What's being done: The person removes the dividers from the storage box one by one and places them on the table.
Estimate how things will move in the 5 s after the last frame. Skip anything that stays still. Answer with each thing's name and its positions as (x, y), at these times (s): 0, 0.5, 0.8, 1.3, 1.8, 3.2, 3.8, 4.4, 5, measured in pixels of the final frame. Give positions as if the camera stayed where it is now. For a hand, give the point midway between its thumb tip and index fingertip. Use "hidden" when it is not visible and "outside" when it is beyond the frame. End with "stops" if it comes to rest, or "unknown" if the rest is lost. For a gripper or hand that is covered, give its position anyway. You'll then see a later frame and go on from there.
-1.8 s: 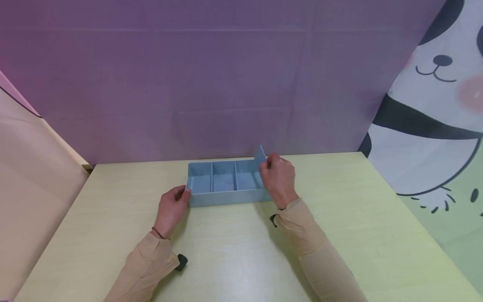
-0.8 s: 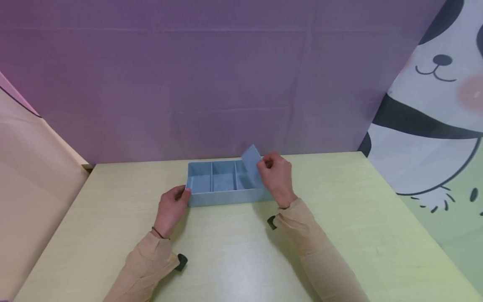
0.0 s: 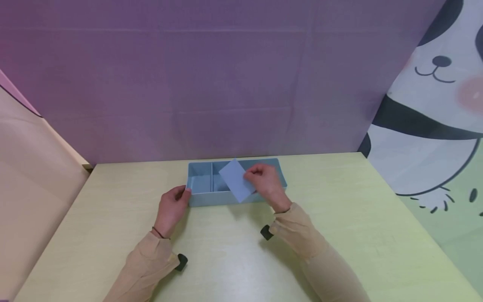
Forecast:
blue plastic divider: (237, 181) (233, 183) (231, 188) (228, 193) (221, 201) (210, 224) (208, 229) stops
right hand: (246, 175) (242, 178) (240, 183) (235, 189) (229, 197) (218, 219) (216, 224) stops

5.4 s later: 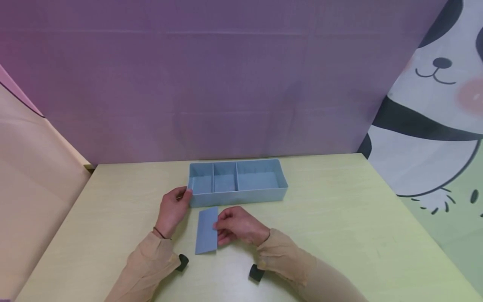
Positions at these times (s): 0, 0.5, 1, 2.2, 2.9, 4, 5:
right hand: (216, 227) (217, 227) (218, 228) (218, 229) (214, 227) (219, 205) (224, 195)

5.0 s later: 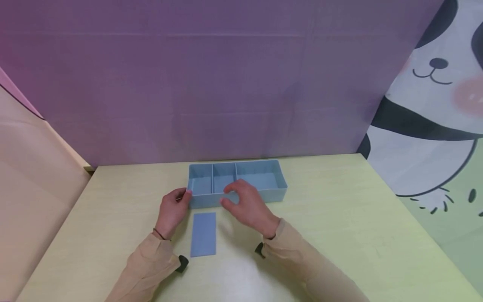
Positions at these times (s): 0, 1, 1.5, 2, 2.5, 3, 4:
right hand: (223, 196) (231, 187) (233, 185) (234, 183) (236, 179) (236, 177) (238, 180)

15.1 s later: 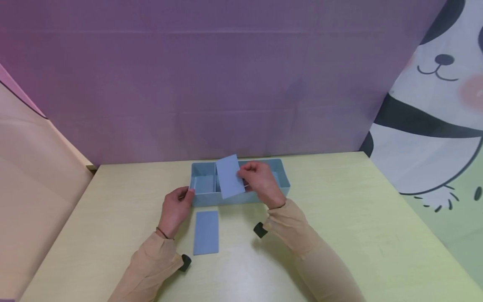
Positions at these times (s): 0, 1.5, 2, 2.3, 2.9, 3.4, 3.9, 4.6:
blue plastic divider: (230, 176) (232, 190) (235, 197) (236, 201) (238, 211) (239, 221) (238, 224) (239, 226)
right hand: (239, 172) (241, 186) (244, 193) (245, 197) (248, 208) (248, 215) (247, 220) (247, 222)

